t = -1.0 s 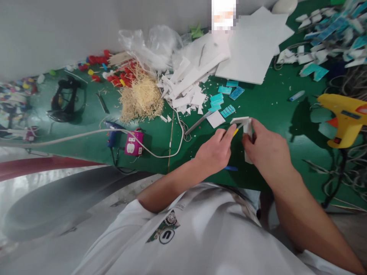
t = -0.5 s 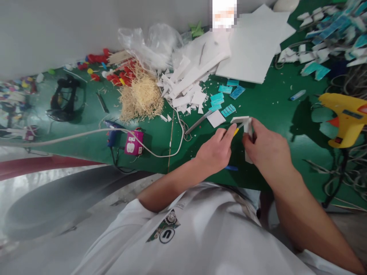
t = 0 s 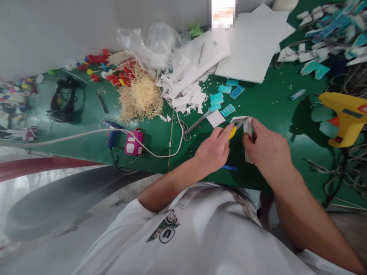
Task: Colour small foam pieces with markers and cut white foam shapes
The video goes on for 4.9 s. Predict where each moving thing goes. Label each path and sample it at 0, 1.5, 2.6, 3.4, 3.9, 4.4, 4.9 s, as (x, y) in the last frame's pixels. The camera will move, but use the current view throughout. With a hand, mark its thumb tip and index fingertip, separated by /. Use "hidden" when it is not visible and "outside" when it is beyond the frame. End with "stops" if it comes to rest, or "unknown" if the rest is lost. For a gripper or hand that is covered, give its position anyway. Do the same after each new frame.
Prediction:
yellow utility knife: (232, 134) hidden hidden hidden hidden hidden (177, 126)
long white foam rectangle: (248, 141) (248, 141) (254, 144) (253, 143) (257, 146) (272, 129) (270, 110)
left hand: (224, 141)/(234, 125) (225, 144)/(234, 127) (225, 144)/(235, 128) (226, 146)/(235, 128) (225, 147)/(235, 130) (219, 144)/(230, 127) (173, 131)/(175, 117)
right hand: (246, 135)/(245, 127) (246, 135)/(244, 126) (252, 137)/(250, 133) (250, 137)/(249, 132) (255, 138)/(253, 129) (272, 122)/(274, 111) (232, 123)/(236, 109)

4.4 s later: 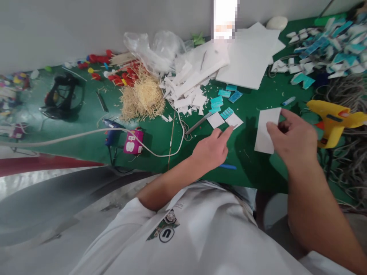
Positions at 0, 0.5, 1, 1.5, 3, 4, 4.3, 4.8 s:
yellow utility knife: hidden (179, 125) (180, 124) (181, 122) (205, 125) (206, 125) (205, 122) (207, 135)
long white foam rectangle: (267, 131) (265, 114) stops
small white foam piece: (234, 121) (232, 120) (228, 131) (227, 132) (222, 134) (226, 132) stops
left hand: (219, 143)/(229, 127) (175, 131)/(177, 117) (175, 129)/(177, 118) (181, 129)/(180, 118) (206, 125)/(213, 115) (203, 127)/(211, 118) (203, 125)/(212, 116) (203, 136)/(212, 131)
right hand: (267, 123)/(269, 114) (231, 124)/(234, 111) (231, 135)/(224, 123) (231, 135)/(224, 125) (230, 136)/(230, 130) (229, 137)/(228, 126) (228, 136)/(229, 127) (227, 134)/(229, 127)

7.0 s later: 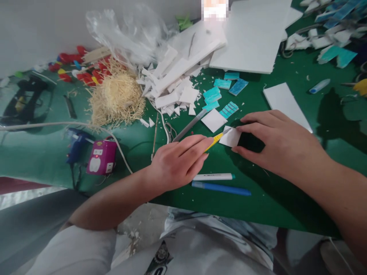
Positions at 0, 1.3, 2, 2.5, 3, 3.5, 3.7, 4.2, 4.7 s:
yellow utility knife: (209, 146) (205, 148) (186, 135) (192, 135) (193, 132) (192, 132) (192, 133) (194, 137) (198, 142)
small white foam piece: (230, 137) (230, 136) (230, 137) (229, 145) (228, 148) (234, 152) (241, 160) (240, 145) (235, 140)
left hand: (202, 153)/(213, 144) (196, 156)/(207, 149) (180, 143)/(196, 129) (179, 141)/(193, 135) (174, 146)/(190, 146) (174, 144)/(189, 146) (175, 147)/(189, 148) (177, 151)/(190, 153) (182, 154)/(199, 155)
right hand: (235, 143)/(235, 133) (234, 143)/(234, 136) (244, 141)/(231, 125) (238, 148)/(229, 134) (232, 151)/(217, 140) (235, 158)/(242, 153) (235, 158)/(245, 149) (238, 146)/(235, 122) (239, 143)/(238, 131)

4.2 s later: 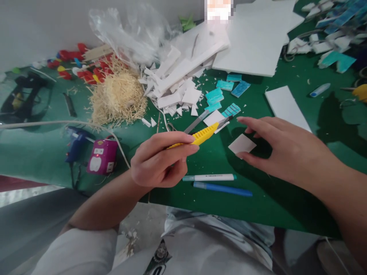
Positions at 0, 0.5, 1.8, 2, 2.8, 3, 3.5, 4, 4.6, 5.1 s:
yellow utility knife: (198, 137) (203, 142) (211, 147) (211, 147) (211, 148) (210, 149) (209, 152) (206, 153) (203, 155) (202, 155)
small white foam piece: (242, 146) (237, 141) (234, 140) stops
left hand: (182, 152)/(195, 154) (187, 154)/(203, 156) (198, 157)/(214, 158) (197, 157)/(215, 158) (200, 158)/(214, 158) (199, 160)/(214, 159) (196, 165)/(210, 164) (191, 165)/(207, 164) (191, 167)/(204, 170) (190, 170)/(202, 171)
right hand: (241, 147)/(237, 124) (241, 145)/(240, 133) (240, 142)/(240, 139) stops

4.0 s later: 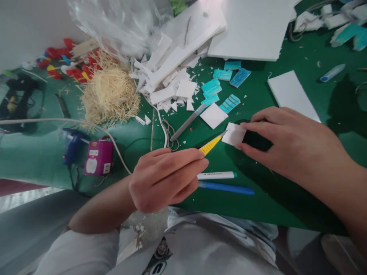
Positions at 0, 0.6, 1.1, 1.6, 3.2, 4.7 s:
yellow utility knife: (202, 152) (199, 154) (198, 154) (194, 153) (185, 166) (204, 175)
left hand: (186, 165)/(202, 164) (185, 168)/(200, 170) (185, 170)/(198, 172) (187, 166)/(195, 168) (198, 170)/(205, 146) (213, 171)/(228, 157)
right hand: (240, 137)/(239, 133) (241, 136)/(242, 134) (238, 138)/(240, 135) (245, 136)/(231, 125) (241, 139)/(232, 128) (240, 139)/(233, 133)

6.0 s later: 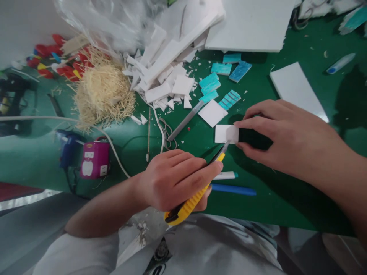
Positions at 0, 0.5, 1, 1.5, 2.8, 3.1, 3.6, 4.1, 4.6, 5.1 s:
yellow utility knife: (194, 196) (191, 198) (182, 204) (184, 194) (197, 175) (198, 174) (198, 174) (199, 174) (197, 177) (193, 183)
left hand: (205, 186)/(218, 168) (202, 186)/(216, 170) (197, 189)/(211, 174) (197, 185)/(211, 165) (209, 170)/(220, 154) (209, 170)/(220, 153) (210, 171)/(219, 152) (207, 169)/(221, 152) (202, 168)/(218, 153) (201, 173)/(215, 159)
right hand: (241, 137)/(234, 131) (240, 139)/(235, 131) (242, 136)/(234, 129) (240, 140)/(225, 117) (233, 145)/(221, 118) (233, 145)/(221, 119) (233, 140)/(230, 132) (231, 142)/(232, 133) stops

